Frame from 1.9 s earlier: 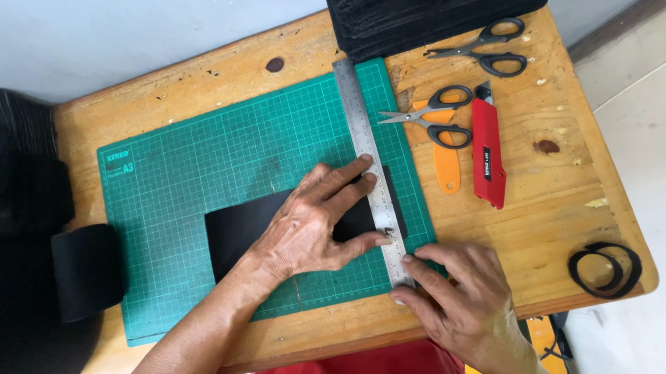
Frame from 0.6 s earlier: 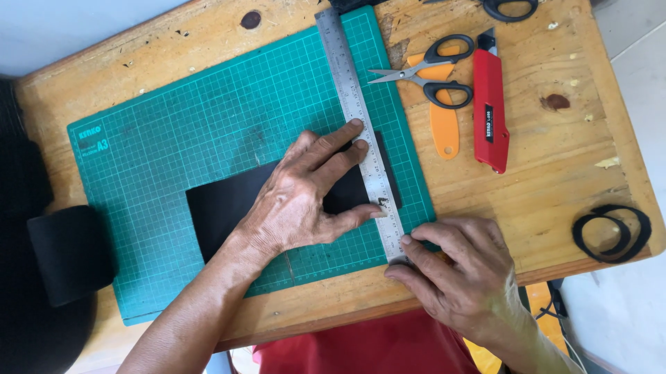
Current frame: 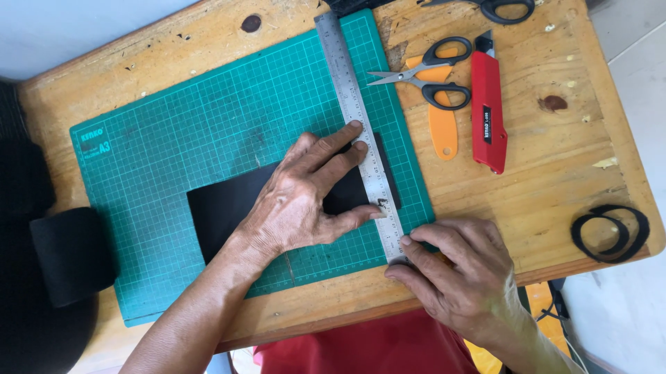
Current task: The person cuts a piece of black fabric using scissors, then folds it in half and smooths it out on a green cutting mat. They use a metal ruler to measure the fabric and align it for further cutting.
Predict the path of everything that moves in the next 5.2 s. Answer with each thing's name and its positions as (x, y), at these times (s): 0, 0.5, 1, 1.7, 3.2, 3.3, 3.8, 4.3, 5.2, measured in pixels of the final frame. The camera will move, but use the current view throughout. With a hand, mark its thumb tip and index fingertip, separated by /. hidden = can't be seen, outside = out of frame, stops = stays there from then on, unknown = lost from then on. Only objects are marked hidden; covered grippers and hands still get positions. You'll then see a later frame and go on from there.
right hand: (383, 264)/(402, 246) (384, 265)/(402, 246) (384, 268)/(404, 250) (385, 270)/(404, 250) (385, 274)/(405, 252) (384, 273)/(407, 254) (385, 276)/(410, 256) (382, 286)/(402, 247) (384, 279)/(404, 251)

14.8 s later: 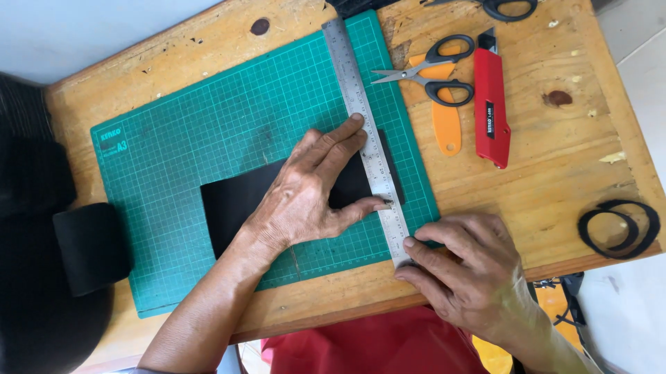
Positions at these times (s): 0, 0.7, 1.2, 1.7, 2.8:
left hand: (384, 208)/(364, 135) (390, 214)/(368, 145) (389, 214)/(369, 139) (388, 219)/(368, 139) (387, 221)/(369, 161)
right hand: (392, 268)/(406, 249) (393, 267)/(408, 248) (395, 265)/(409, 249) (394, 267)/(407, 247) (513, 125)/(472, 120)

